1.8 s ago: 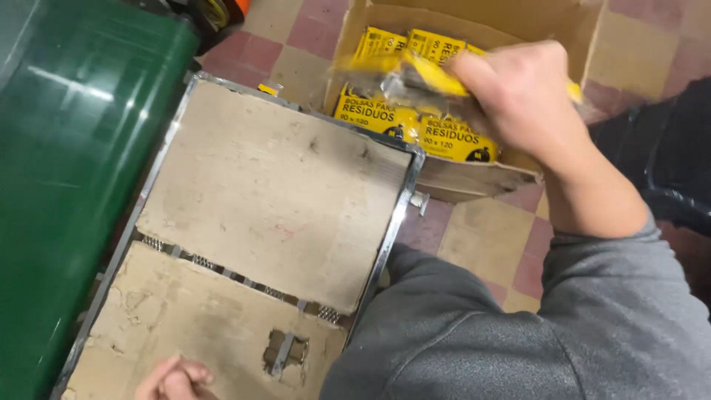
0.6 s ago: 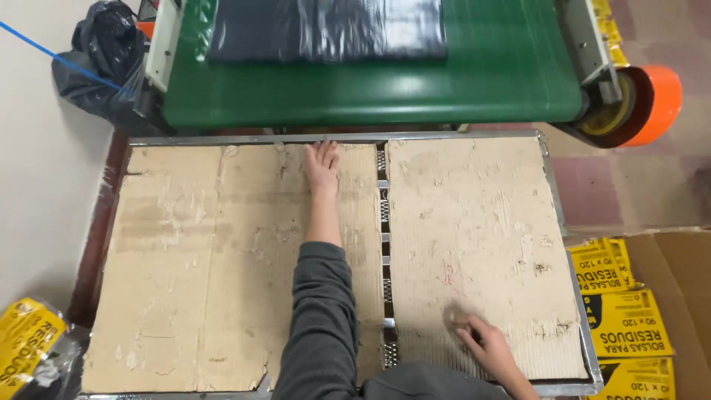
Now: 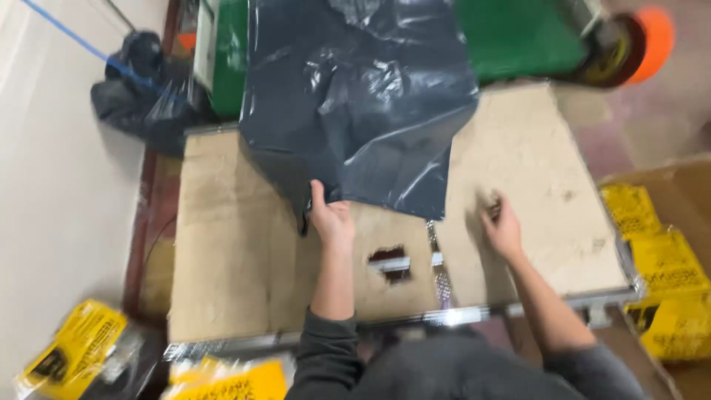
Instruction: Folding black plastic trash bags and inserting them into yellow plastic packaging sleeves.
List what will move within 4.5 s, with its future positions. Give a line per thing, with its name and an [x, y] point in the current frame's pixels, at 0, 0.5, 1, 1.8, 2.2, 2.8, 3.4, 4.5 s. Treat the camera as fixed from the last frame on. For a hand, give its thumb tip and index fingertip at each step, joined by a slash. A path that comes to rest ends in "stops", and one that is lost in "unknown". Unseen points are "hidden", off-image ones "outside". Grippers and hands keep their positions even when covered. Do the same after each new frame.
stack of black trash bags: [355, 100] [361, 228] [375, 159] [386, 195] [378, 208] [386, 196] [370, 211] [372, 197]
left hand: [314, 182]/[321, 174] [205, 237]/[217, 220] [245, 191]/[233, 191] [284, 303]/[269, 292] [382, 213]/[365, 184] [336, 158]/[334, 156] [255, 193]/[240, 186] [370, 233]/[350, 209]
right hand: [482, 215]/[495, 191] [544, 280]/[543, 273] [490, 152]/[494, 157] [522, 259]/[531, 231] [433, 193]/[428, 173] [451, 111]/[451, 101] [482, 130]/[471, 122] [387, 227]/[390, 192]

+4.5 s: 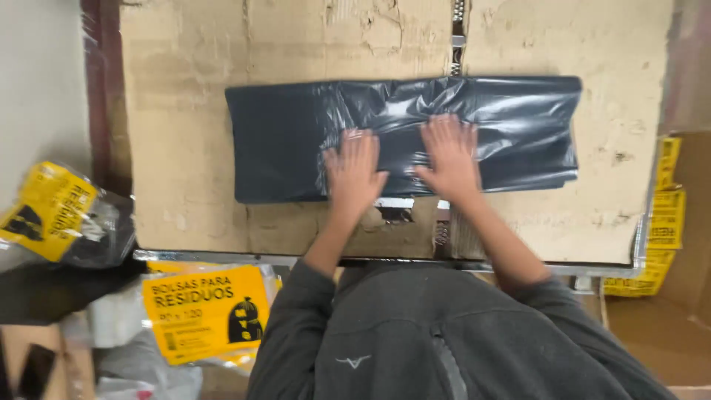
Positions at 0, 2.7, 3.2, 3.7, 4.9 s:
stack of black trash bags: [405, 139] hidden hidden [490, 186] [341, 216]
yellow packaging sleeve: [208, 313] [208, 313] [198, 309] [109, 333] [277, 101]
left hand: [387, 173]/[369, 137] [276, 295]/[271, 295] [257, 302]/[255, 302] [155, 329]/[152, 318] [256, 187]/[252, 180]

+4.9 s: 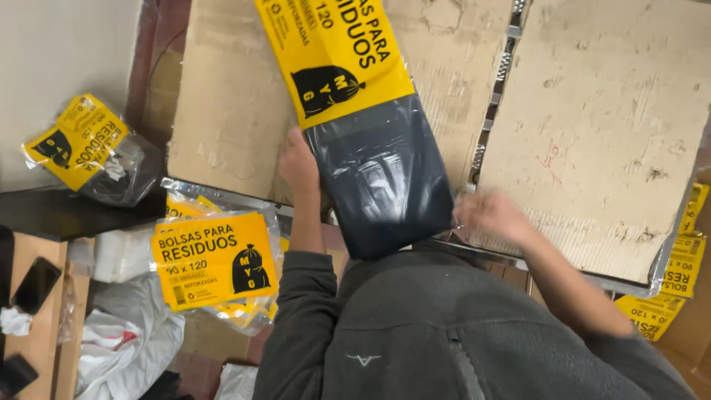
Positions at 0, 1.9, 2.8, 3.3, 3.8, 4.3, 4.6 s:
yellow packaging sleeve: [333, 56] outside [701, 270] stops
stack of black trash bags: hidden hidden hidden outside outside [540, 207] [488, 102]
left hand: [299, 137]/[297, 130] [488, 84]/[481, 89] [464, 57]/[464, 60] outside [444, 50]/[452, 41] [411, 373]/[394, 329] outside
right hand: [458, 206]/[458, 214] outside [618, 256]/[624, 254] [555, 241]/[555, 239] [572, 195]/[585, 186] [603, 281]/[608, 273] [698, 151]/[690, 138]

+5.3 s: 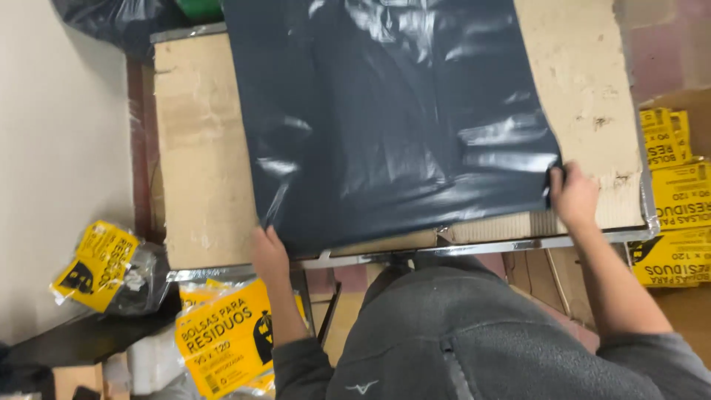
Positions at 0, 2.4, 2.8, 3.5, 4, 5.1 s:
stack of black trash bags: [394, 122] [390, 162] [370, 141] [387, 158] [423, 140] [487, 131]
right hand: [553, 168]/[564, 172] [578, 63]/[580, 55] [518, 181]/[521, 168] [396, 139]/[406, 102] [396, 219]/[391, 179] [510, 193]/[507, 200]

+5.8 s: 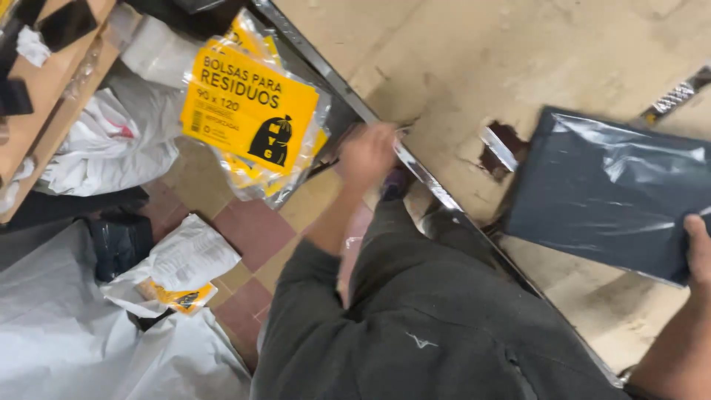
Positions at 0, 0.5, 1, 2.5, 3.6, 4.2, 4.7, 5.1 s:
stack of black trash bags: [617, 194] [619, 211] [621, 227] [638, 232] [601, 208] outside hidden hidden
yellow packaging sleeve: [250, 108] [260, 99] [223, 14] [669, 58] [696, 70] [671, 230] [636, 399] [670, 356]
left hand: [393, 138]/[393, 130] [307, 133]/[304, 130] [242, 61]/[245, 57] [614, 126]/[621, 116] [585, 123]/[623, 111] outside outside outside

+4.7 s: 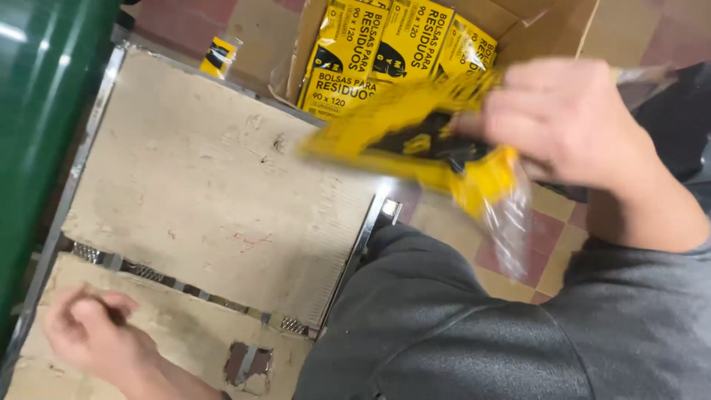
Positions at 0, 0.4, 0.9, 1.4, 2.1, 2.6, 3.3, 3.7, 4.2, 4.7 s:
yellow packaging sleeve: [417, 139] outside stops
stack of black trash bags: hidden hidden outside [37, 399] [84, 357] [132, 301] [160, 329] [173, 315] [142, 289] [169, 321]
left hand: [88, 298]/[85, 293] [73, 296]/[78, 295] [92, 307]/[107, 280] outside outside outside [278, 329]/[235, 337] [182, 315]/[137, 323] [47, 360]/[65, 333] outside
right hand: [485, 155]/[463, 129] [477, 121]/[470, 117] [294, 228]/[297, 226] [210, 224]/[168, 201] [158, 143]/[169, 141] [241, 160]/[245, 147] [294, 280]/[258, 271] [180, 266]/[141, 256] [13, 154]/[5, 142] [131, 142]/[111, 154]

